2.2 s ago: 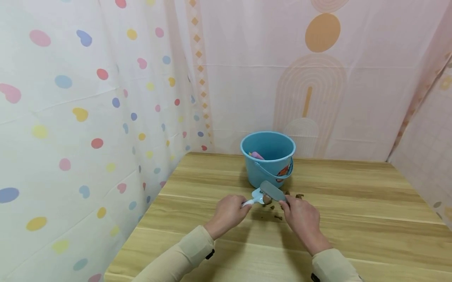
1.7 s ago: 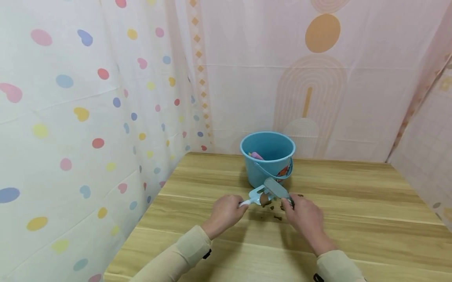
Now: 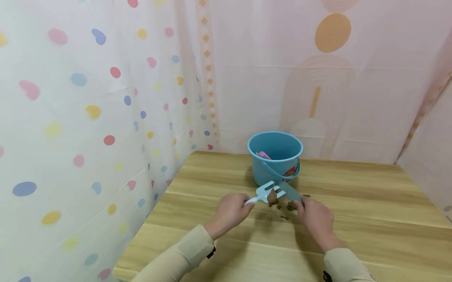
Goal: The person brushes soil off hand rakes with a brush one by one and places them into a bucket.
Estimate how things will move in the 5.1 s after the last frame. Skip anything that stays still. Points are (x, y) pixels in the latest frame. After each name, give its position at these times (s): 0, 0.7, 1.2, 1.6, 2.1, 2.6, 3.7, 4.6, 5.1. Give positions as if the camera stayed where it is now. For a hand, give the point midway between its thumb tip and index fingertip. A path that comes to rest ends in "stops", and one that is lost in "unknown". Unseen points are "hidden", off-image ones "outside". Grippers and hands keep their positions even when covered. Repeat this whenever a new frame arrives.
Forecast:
gray-blue scrub brush: (291, 193) (277, 195) (281, 193) (283, 192) (286, 194) (292, 192) (285, 196) (287, 194) (293, 193)
right hand: (286, 204) (274, 204) (278, 203) (280, 201) (283, 202) (287, 199) (282, 203) (284, 204) (289, 205)

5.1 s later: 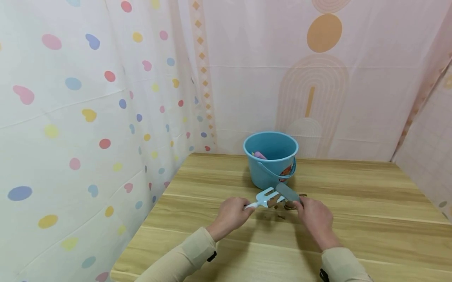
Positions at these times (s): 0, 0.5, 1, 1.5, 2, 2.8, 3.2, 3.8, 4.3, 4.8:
gray-blue scrub brush: (288, 193) (279, 193) (283, 195) (286, 195) (290, 196) (286, 189) (273, 198) (278, 197) (285, 193) (271, 197)
right hand: (285, 204) (278, 200) (281, 201) (283, 200) (286, 204) (282, 200) (271, 208) (276, 207) (281, 202) (270, 206)

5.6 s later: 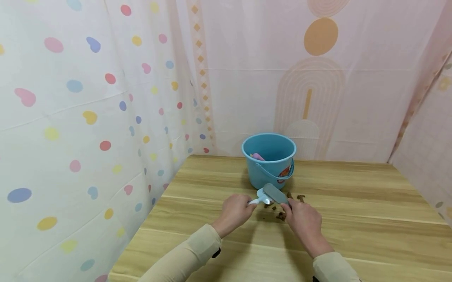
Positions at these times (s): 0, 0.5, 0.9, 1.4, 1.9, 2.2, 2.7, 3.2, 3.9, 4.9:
light blue hand rake: (263, 197) (263, 197) (264, 197) (264, 197) (261, 196) (259, 195) (262, 194) (263, 195) (265, 196) (271, 204)
gray-blue scrub brush: (275, 194) (277, 193) (279, 192) (283, 192) (278, 191) (275, 195) (280, 193) (282, 192) (286, 192) (286, 194)
right hand: (273, 203) (275, 203) (276, 201) (280, 202) (276, 200) (272, 207) (278, 204) (280, 204) stops

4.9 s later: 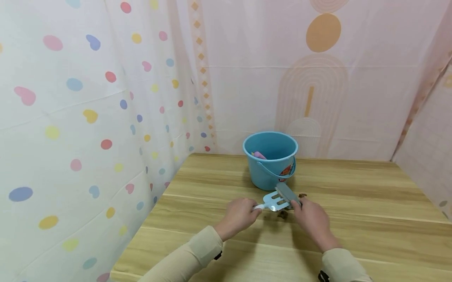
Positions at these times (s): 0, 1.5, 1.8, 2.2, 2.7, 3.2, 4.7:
light blue hand rake: (272, 203) (266, 198) (267, 198) (265, 196) (262, 198) (264, 199) (267, 201)
gray-blue scrub brush: (287, 193) (286, 193) (293, 188) (296, 188) (276, 190) (278, 190) (276, 193)
right hand: (284, 206) (284, 206) (290, 204) (293, 202) (276, 204) stops

